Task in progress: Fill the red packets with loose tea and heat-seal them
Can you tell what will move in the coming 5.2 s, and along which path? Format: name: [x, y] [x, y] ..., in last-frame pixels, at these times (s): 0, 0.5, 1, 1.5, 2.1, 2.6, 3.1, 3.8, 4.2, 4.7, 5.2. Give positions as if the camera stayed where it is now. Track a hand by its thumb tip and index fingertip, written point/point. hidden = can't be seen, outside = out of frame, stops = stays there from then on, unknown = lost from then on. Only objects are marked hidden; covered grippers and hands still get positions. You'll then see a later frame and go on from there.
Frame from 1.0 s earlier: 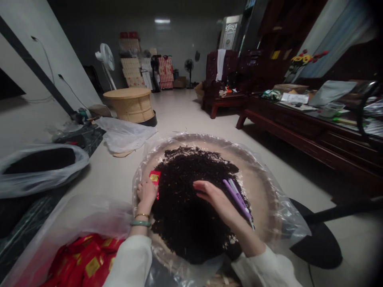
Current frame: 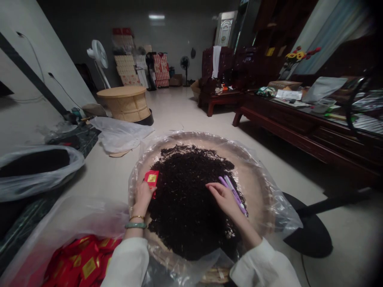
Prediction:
red tea packet with gold label: [151, 179] [151, 179] [189, 216] [195, 225] [191, 216] [189, 216] [195, 217] [194, 206] [193, 205] [172, 199] [167, 197]
left hand: [153, 187]/[148, 187] [146, 187]/[149, 187] [182, 204]/[190, 198] [188, 202]/[185, 193] [190, 202]/[193, 202] [190, 203]/[193, 206] [194, 202]/[195, 209] [195, 208]/[195, 193] [189, 207]/[192, 190] [176, 198]/[173, 187] [173, 197]/[168, 187]
right hand: [209, 186]/[205, 186] [214, 186]/[211, 187] [192, 204]/[187, 187] [196, 207]/[187, 196] [196, 206]/[190, 207] [196, 213]/[193, 218] [190, 224]/[198, 229] [196, 201]/[188, 208] [196, 189]/[183, 198] [208, 230]/[197, 207] [190, 230]/[180, 213]

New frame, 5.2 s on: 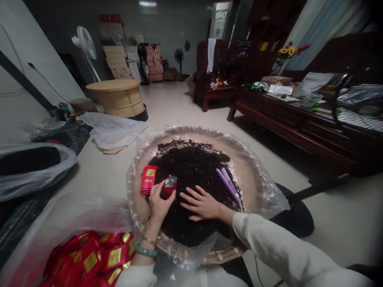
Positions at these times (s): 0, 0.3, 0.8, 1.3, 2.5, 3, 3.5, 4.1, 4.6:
red tea packet with gold label: [168, 188] [167, 187] [166, 187] [165, 186] [176, 187] [186, 185] [181, 184] [161, 186] [161, 187]
left hand: [172, 189]/[166, 180] [170, 189]/[164, 180] [170, 188]/[163, 180] [169, 188]/[161, 180] [178, 190]/[173, 179] [188, 187]/[184, 177] [185, 187]/[180, 176] [167, 185]/[159, 175] [166, 186]/[158, 176]
right hand: [190, 220]/[179, 205] [174, 224]/[170, 199] [176, 228]/[175, 216] [179, 182]/[183, 180] [199, 156]/[200, 161] [211, 152]/[198, 158] [196, 164]/[177, 168] [186, 215]/[175, 187] [169, 219]/[169, 206]

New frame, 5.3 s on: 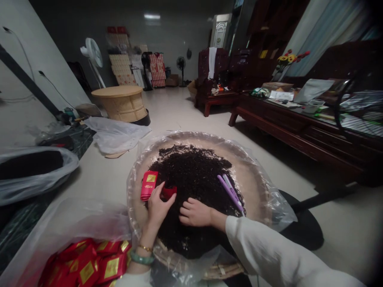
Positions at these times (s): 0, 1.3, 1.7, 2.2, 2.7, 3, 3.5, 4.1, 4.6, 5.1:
red tea packet with gold label: [168, 193] [189, 191] [187, 190] [180, 192] [184, 197] [188, 202] [190, 208] [187, 202] [181, 208] [191, 211]
left hand: [172, 192]/[164, 182] [191, 195]/[188, 182] [190, 194]/[185, 180] [188, 195]/[178, 179] [193, 202]/[183, 185] [196, 210]/[190, 193] [199, 220]/[197, 209] [196, 213]/[191, 202] [194, 210]/[190, 202] [201, 218]/[196, 205]
right hand: [181, 220]/[184, 219] [218, 159]/[202, 156] [216, 159]/[197, 158] [186, 195]/[181, 189] [188, 189]/[188, 182] [186, 190]/[191, 195] [198, 215]/[193, 208] [200, 182]/[199, 179] [195, 222]/[192, 201] [193, 221]/[196, 210]

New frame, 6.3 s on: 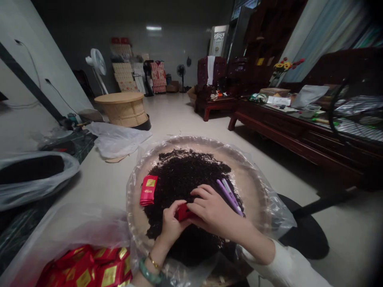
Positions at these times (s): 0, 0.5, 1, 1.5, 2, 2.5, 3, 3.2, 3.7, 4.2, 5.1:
red tea packet with gold label: [183, 212] [190, 209] [193, 217] [191, 215] [191, 215] [191, 221] [192, 221] [192, 221] [190, 222] [189, 222] [190, 218]
purple handheld heat sealer: [230, 197] [230, 197] [230, 197] [220, 193] [213, 189] [195, 201] [195, 199] [196, 197] [197, 198] [197, 198] [196, 195]
left hand: [195, 217]/[188, 205] [199, 213]/[191, 211] [203, 215]/[198, 209] [200, 210]/[197, 206] [200, 210]/[198, 206] [201, 214]/[200, 209] [202, 214]/[200, 210] [191, 201]/[194, 195] [188, 195]/[192, 195] [188, 195]/[192, 196] [199, 210]/[195, 204]
right hand: [188, 216]/[189, 214] [181, 204]/[187, 192] [196, 187]/[198, 190] unknown

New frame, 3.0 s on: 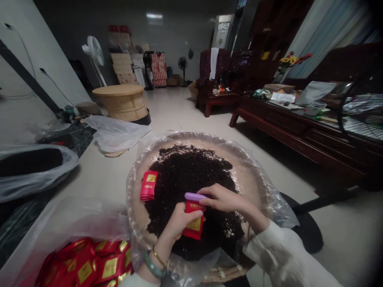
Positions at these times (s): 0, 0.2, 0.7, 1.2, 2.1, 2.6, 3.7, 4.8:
red tea packet with gold label: [194, 218] [194, 219] [192, 219] [191, 219] [191, 215] [191, 215] [188, 207] [120, 225]
purple handheld heat sealer: [200, 198] [201, 196] [201, 197] [200, 197] [199, 193] [198, 194] [206, 172] [232, 195]
left hand: [204, 212]/[202, 207] [194, 198]/[196, 192] [191, 193]/[194, 192] [190, 193]/[194, 193] [202, 208]/[197, 201] [190, 192]/[192, 190] [192, 192]/[192, 193] [165, 187]/[162, 179]
right hand: [198, 201]/[199, 204] [198, 200]/[197, 202] [196, 201]/[194, 202] [195, 199]/[193, 201] [195, 196]/[193, 196] [195, 198]/[193, 198] [202, 176]/[201, 171] [177, 176]/[172, 169]

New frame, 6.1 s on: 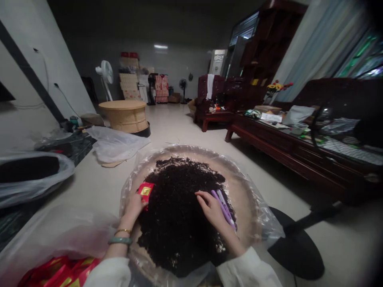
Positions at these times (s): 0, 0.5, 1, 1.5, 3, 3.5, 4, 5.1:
red tea packet with gold label: [145, 191] [146, 192] [170, 194] [179, 224] [177, 225] [180, 220] [179, 227] [182, 220]
left hand: [144, 202]/[143, 204] [146, 201]/[145, 205] [152, 196]/[157, 193] [175, 210]/[176, 202] [177, 208]/[180, 212] [182, 211]/[184, 209] [181, 215]/[183, 219] [186, 227]/[186, 210]
right hand: [198, 196]/[194, 195] [196, 203]/[191, 201] [200, 199]/[196, 191] [185, 210]/[179, 202] [186, 213]/[183, 209] [188, 216]/[182, 219] [187, 223]/[182, 229] [183, 213]/[183, 228]

